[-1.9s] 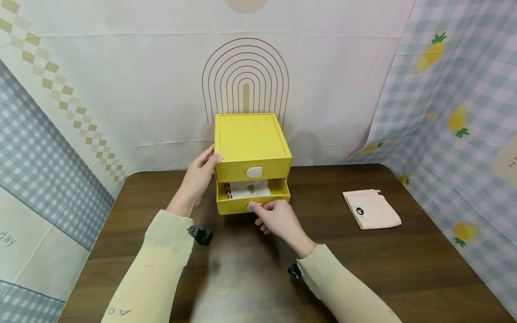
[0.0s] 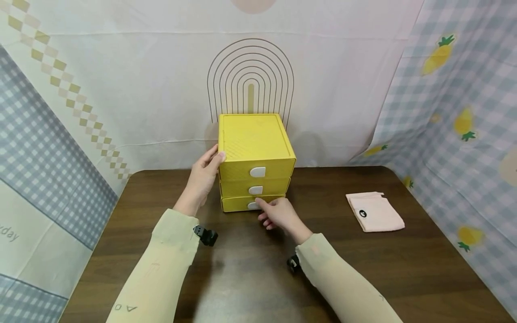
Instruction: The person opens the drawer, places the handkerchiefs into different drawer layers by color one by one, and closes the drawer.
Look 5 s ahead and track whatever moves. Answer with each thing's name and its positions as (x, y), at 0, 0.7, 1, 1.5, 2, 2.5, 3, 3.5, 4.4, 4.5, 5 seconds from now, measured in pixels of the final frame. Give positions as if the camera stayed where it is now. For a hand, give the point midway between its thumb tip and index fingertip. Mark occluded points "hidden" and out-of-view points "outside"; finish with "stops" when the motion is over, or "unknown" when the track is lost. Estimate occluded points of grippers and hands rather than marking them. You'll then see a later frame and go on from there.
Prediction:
yellow bottom drawer with white handle: (250, 204) (252, 204) (252, 204) (253, 204) (253, 207) (254, 210) (254, 213) (255, 218) (256, 224) stops
right hand: (259, 208) (255, 206) (255, 207) (254, 207) (255, 211) (256, 217) (258, 223) (259, 230) (259, 243) (260, 243) (272, 242)

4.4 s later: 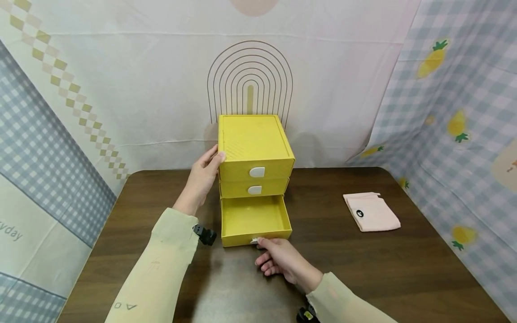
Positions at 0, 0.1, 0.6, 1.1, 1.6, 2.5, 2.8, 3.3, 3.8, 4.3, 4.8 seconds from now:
folded pink handkerchief with black emblem: (371, 212) (371, 212) (371, 212) (371, 212) (371, 212) (369, 211) (369, 211) (366, 214) (364, 216) (362, 217) (357, 216)
right hand: (258, 242) (259, 242) (271, 241) (314, 221) (347, 204) (377, 201) (379, 201) (377, 210) (374, 214) (369, 214) (361, 210)

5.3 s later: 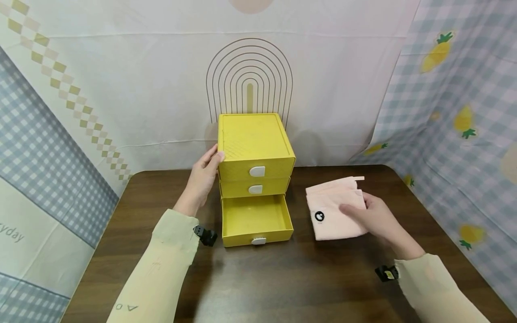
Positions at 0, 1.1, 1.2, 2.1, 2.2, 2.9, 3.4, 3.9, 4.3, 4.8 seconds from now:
folded pink handkerchief with black emblem: (337, 210) (253, 208) (249, 208) (249, 215) stops
right hand: (343, 203) (261, 201) (258, 202) (262, 214) (262, 211) (266, 208) (263, 206) (261, 210) (260, 231) (261, 246)

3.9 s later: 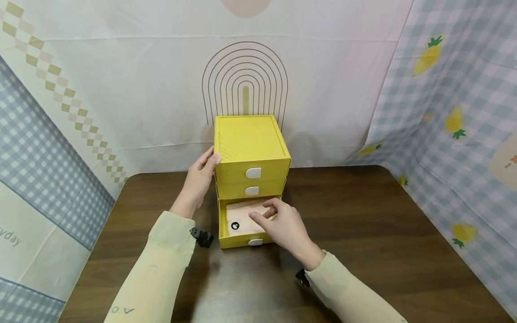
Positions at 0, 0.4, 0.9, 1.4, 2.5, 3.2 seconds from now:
yellow bottom drawer with white handle: (251, 228) (251, 228) (254, 227) (254, 227) (253, 221) (249, 207)
right hand: (258, 211) (256, 232) (258, 247) (259, 250) (257, 239) (251, 216)

